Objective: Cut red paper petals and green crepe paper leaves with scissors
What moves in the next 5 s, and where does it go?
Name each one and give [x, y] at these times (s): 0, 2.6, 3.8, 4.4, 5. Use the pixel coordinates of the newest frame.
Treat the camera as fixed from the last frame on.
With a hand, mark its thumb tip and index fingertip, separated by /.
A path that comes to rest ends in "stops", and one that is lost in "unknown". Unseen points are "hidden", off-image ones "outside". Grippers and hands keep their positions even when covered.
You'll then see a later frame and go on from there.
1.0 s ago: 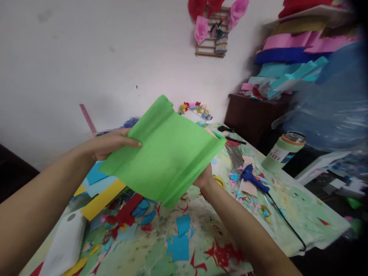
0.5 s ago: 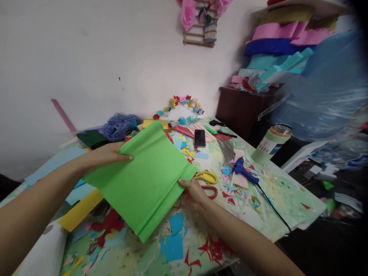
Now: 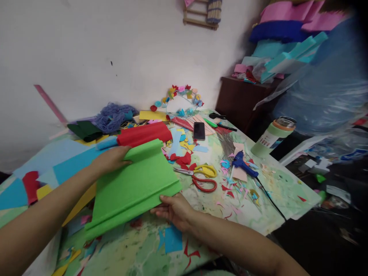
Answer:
light green crepe paper sheet: [135, 186] [146, 182] [154, 183] [153, 185] [151, 187]
left hand: [134, 161]/[135, 151] [141, 150]/[140, 141] [148, 216]/[147, 212] [139, 225]/[143, 221] [145, 217]/[141, 228]
right hand: [159, 197]/[157, 194] [189, 190]/[184, 195] [184, 196]/[188, 200] [184, 199]/[189, 202] [165, 198]/[160, 192]

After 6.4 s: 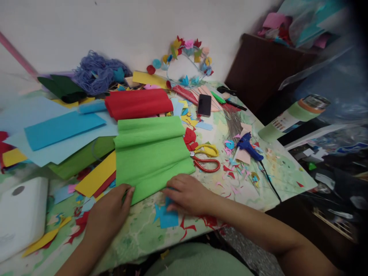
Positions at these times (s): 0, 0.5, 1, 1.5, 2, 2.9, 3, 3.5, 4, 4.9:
blue paper scraps: [168, 215] [179, 215] [229, 177] [233, 175] stops
red paper offcuts: [210, 222] [221, 228] [222, 225] [222, 225] [222, 225] [222, 225] [222, 225] [222, 225] [222, 225] hidden
right hand: [168, 207]/[165, 192] [182, 222]/[173, 215] [232, 175]/[223, 168] [178, 172]/[182, 171] [182, 172]/[185, 175] [182, 177]/[185, 178] [181, 178]/[185, 178] [182, 177]/[185, 179] [183, 181]/[181, 176] [175, 229]/[172, 186]

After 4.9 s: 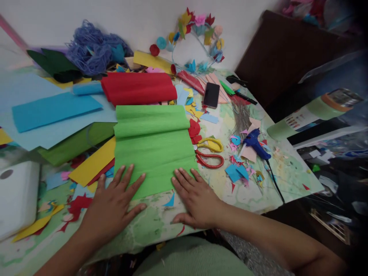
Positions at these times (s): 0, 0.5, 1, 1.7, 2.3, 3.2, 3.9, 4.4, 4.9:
light green crepe paper sheet: [154, 150] [154, 150] [154, 149] [153, 140] [152, 138] [154, 145] stops
left hand: [146, 201]/[147, 176] [143, 196]/[141, 174] [148, 191]/[147, 181] [150, 175]/[148, 179] [150, 167]/[151, 165] [135, 172]/[131, 176] [136, 171]/[131, 164] [148, 183]/[162, 178] [160, 201]/[167, 175]

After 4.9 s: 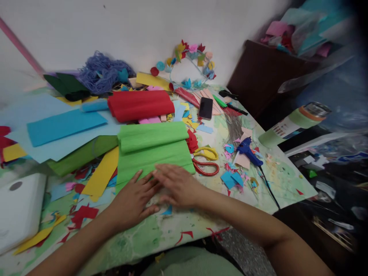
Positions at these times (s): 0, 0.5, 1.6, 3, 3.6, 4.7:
light green crepe paper sheet: [154, 153] [153, 154] [152, 155] [156, 143] [156, 142] hidden
red and yellow handled scissors: [204, 160] [204, 160] [198, 160] [223, 163] [225, 161] [229, 169]
left hand: [159, 210]/[166, 184] [148, 207]/[156, 181] [176, 172]/[172, 175] [174, 155]/[169, 163] [175, 158]/[177, 157] unknown
right hand: [161, 196]/[156, 173] [168, 203]/[171, 170] [202, 165]/[199, 155] [223, 171]/[208, 153] [226, 177]/[206, 169] [229, 174]/[213, 162]

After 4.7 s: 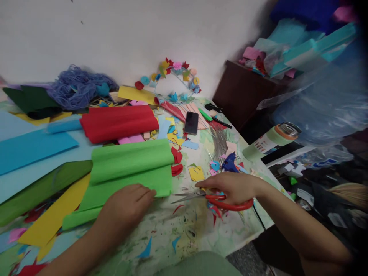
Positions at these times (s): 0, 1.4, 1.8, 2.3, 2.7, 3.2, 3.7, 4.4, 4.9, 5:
red and yellow handled scissors: [212, 198] [197, 176] stops
right hand: [212, 203]/[196, 187] [168, 212]/[173, 212] [167, 213]/[169, 209] [140, 268]/[142, 217] [145, 259]/[147, 213] unknown

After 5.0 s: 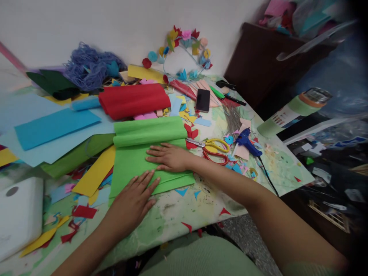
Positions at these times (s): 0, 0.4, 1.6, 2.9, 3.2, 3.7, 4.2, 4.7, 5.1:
left hand: [156, 199]/[159, 180] [155, 191]/[154, 179] [142, 206]/[144, 201] [130, 194]/[125, 193] [130, 193]/[126, 190] [131, 198]/[144, 187] [160, 208]/[165, 190] [165, 218]/[170, 192] [150, 214]/[157, 186]
right hand: [156, 170]/[147, 159] [158, 167]/[150, 157] [179, 191]/[187, 191] [179, 181]/[188, 181] [180, 181]/[188, 183] [180, 181]/[187, 180] [181, 181]/[186, 174] [153, 227]/[147, 184] [171, 211]/[167, 175]

